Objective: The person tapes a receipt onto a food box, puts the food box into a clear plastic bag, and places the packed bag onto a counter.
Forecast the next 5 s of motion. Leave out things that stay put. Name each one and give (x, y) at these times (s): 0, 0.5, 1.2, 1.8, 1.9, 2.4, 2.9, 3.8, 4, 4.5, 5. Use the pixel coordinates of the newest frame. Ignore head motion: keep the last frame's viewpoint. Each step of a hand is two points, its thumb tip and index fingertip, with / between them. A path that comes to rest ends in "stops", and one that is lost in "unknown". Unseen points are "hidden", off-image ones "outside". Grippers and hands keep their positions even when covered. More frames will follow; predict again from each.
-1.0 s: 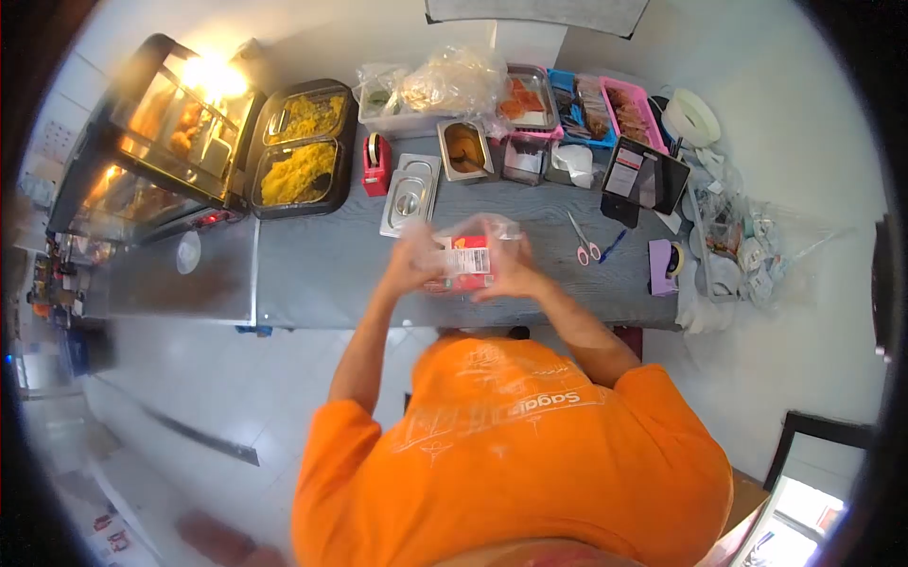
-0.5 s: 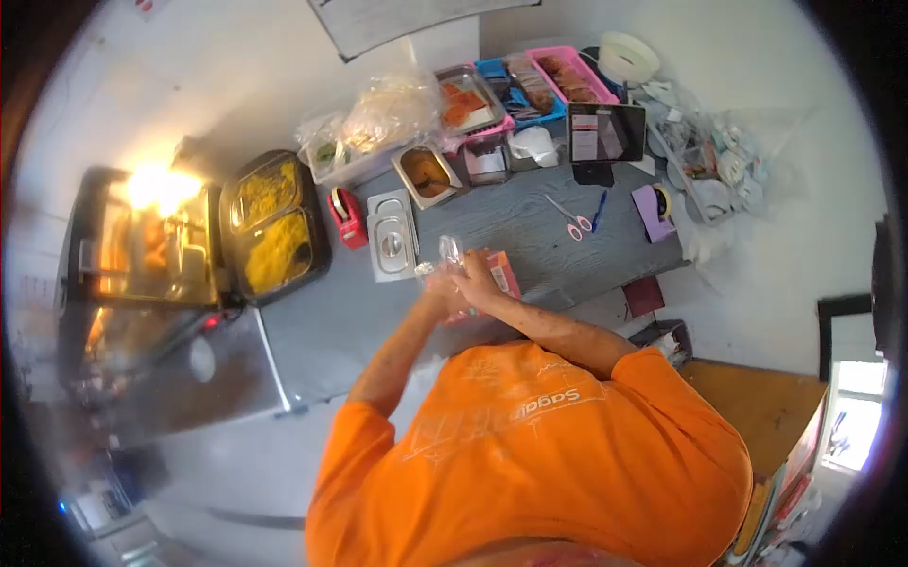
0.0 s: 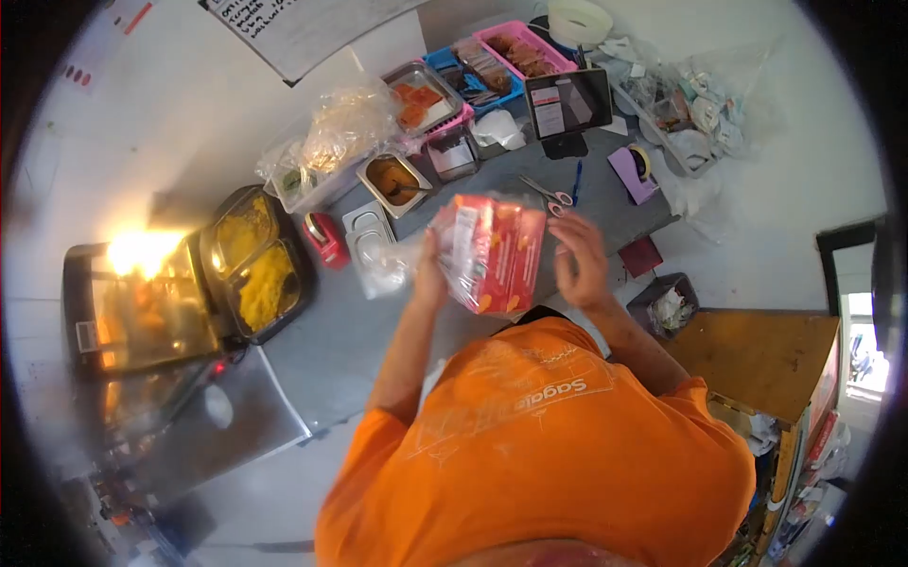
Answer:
red food boxes in a clear plastic bag: (492, 255) (470, 231) (469, 281) (477, 271) (474, 272) (470, 276) (471, 276) (472, 278) (470, 278) stops
left hand: (433, 231)/(448, 215) (440, 219)/(429, 204) (443, 280)/(450, 279) (463, 299)/(463, 278) (464, 297)/(462, 282) (459, 281)/(463, 290) (457, 286)/(463, 283) (460, 287)/(465, 284) (467, 293)/(462, 285) (459, 292)/(460, 288) (461, 288)/(464, 292)
right hand: (556, 259)/(550, 236) (495, 258)/(484, 236) (449, 150)/(453, 156) (461, 264)/(462, 262) (471, 274)/(471, 272) (474, 269)/(469, 265) (478, 286)/(474, 285) (472, 282)/(470, 266) (473, 275)/(464, 269) (475, 277)/(467, 270) (481, 293)/(478, 286)

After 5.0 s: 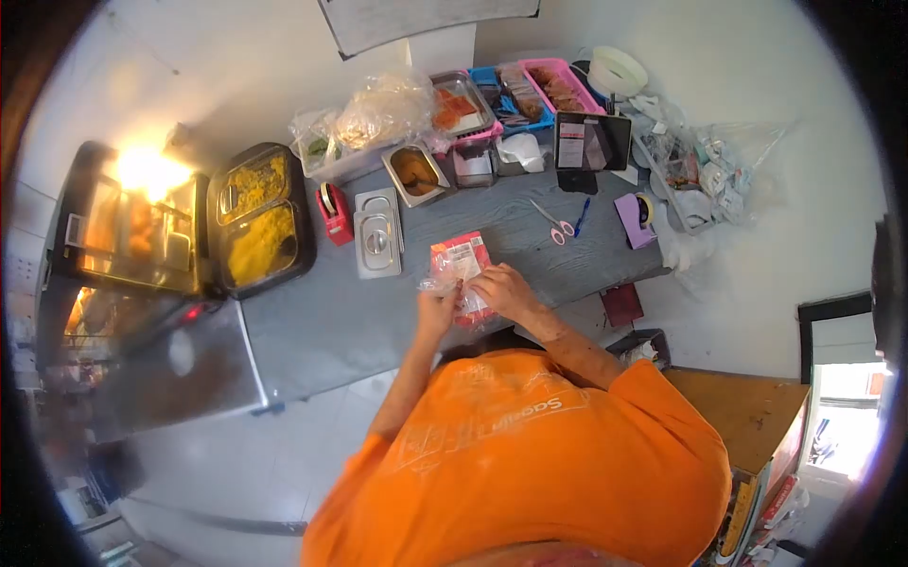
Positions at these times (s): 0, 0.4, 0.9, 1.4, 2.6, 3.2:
red food boxes in a clear plastic bag: (464, 278) (466, 278) (468, 276) (472, 283) (790, 481) (777, 519)
left hand: (460, 282)/(461, 288) (458, 281)/(458, 282) (478, 283)/(459, 264) (462, 287)/(457, 275) (731, 405)/(738, 384) (741, 417)/(743, 400)
right hand: (477, 291)/(475, 284) (482, 288)/(480, 285) (482, 275)/(481, 269) (471, 265)/(465, 246) (810, 487)/(808, 489) (786, 508)/(790, 506)

